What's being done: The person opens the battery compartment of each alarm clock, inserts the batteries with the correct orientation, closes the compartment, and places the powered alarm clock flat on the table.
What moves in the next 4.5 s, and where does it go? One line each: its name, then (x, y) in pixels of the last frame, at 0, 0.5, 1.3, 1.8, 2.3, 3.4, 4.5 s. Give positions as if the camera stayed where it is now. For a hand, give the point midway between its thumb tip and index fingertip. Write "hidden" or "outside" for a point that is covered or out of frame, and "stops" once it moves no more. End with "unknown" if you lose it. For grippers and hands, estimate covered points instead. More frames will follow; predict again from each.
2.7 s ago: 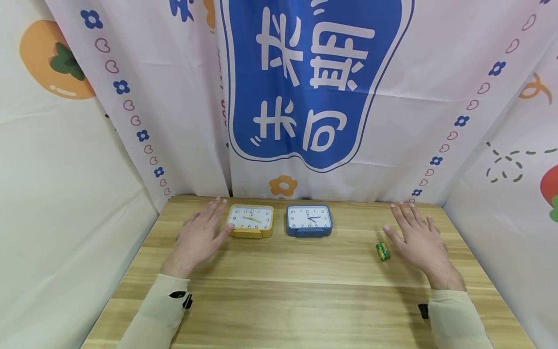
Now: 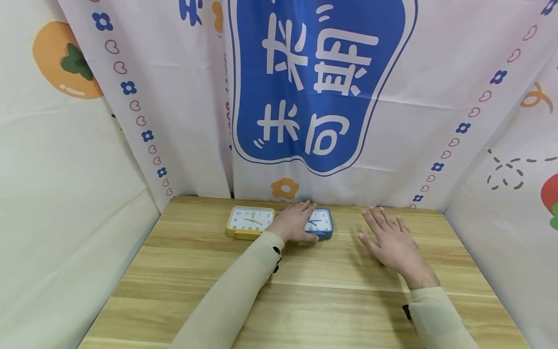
blue alarm clock: (315, 223) (316, 226) (316, 226) (316, 228) (319, 231) (325, 231) (324, 219)
left hand: (309, 221) (308, 222) (307, 225) (305, 226) (308, 229) (315, 230) (299, 207)

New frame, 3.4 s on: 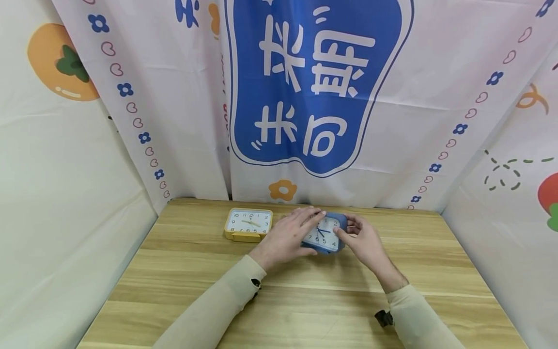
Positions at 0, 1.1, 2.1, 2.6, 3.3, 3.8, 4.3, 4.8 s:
blue alarm clock: (323, 233) (322, 221) (324, 213) (321, 212) (319, 210) (314, 217) (311, 234) (309, 258)
black battery cover: hidden hidden hidden hidden (328, 207) (323, 218) (319, 238) (315, 263)
left hand: (314, 232) (297, 208) (295, 207) (302, 209) (296, 208) (292, 209) (291, 221) (293, 238)
right hand: (330, 222) (326, 223) (321, 226) (316, 229) (311, 233) (316, 226) (322, 219) (316, 227)

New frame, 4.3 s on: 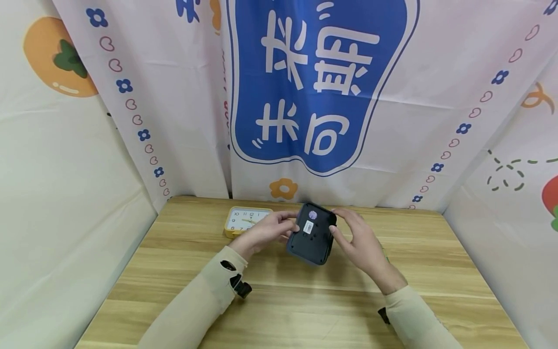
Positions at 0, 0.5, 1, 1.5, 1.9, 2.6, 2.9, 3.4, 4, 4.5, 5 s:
blue alarm clock: (312, 234) (310, 257) (308, 269) (309, 258) (311, 250) (313, 245) (312, 247) (308, 254) (305, 268) stops
black battery cover: (320, 238) (316, 262) (312, 273) (311, 263) (313, 254) (314, 250) (312, 252) (308, 258) (306, 270) (305, 273) (302, 274)
left hand: (292, 221) (294, 237) (295, 246) (293, 238) (291, 231) (292, 246) (291, 247) (287, 252) (286, 260) (285, 265) (285, 267)
right hand: (324, 218) (317, 227) (316, 238) (318, 232) (323, 228) (327, 228) (326, 231) (321, 239) (319, 240) (309, 250) (299, 261)

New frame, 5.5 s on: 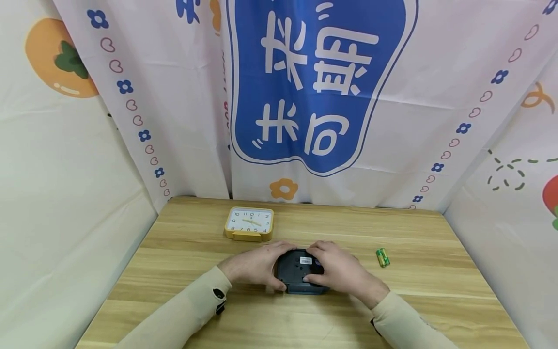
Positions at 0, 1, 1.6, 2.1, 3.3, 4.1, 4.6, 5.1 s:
black battery cover: (303, 274) (304, 273) (305, 272) (303, 270) (327, 240) (340, 236) stops
right hand: (298, 264) (298, 262) (296, 263) (296, 270) (322, 241) (333, 235) (335, 238) (335, 240)

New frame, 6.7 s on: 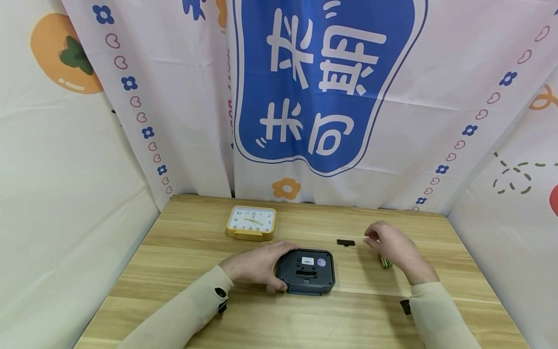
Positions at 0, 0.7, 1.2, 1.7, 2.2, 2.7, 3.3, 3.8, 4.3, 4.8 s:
right hand: (356, 240) (376, 243) (381, 248) (381, 252) (380, 253) (380, 254) (380, 256) (386, 253) (390, 250) (387, 254)

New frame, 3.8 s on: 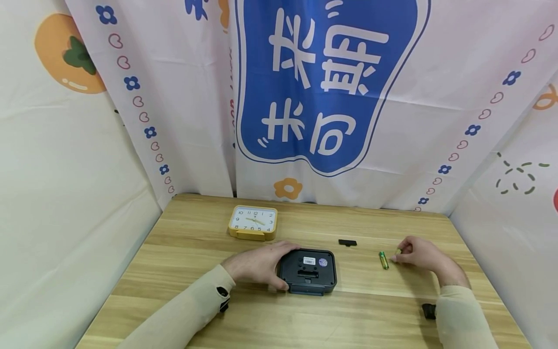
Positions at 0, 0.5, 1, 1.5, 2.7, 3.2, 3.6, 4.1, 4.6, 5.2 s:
green battery: (398, 254) (398, 257) (398, 256) (396, 255) (376, 243) (364, 244) (355, 245) (341, 251) (328, 258) (316, 267)
right hand: (388, 254) (392, 250) (389, 254) (389, 256) (369, 246) (358, 246) (350, 247) (334, 252) (320, 259) (309, 267)

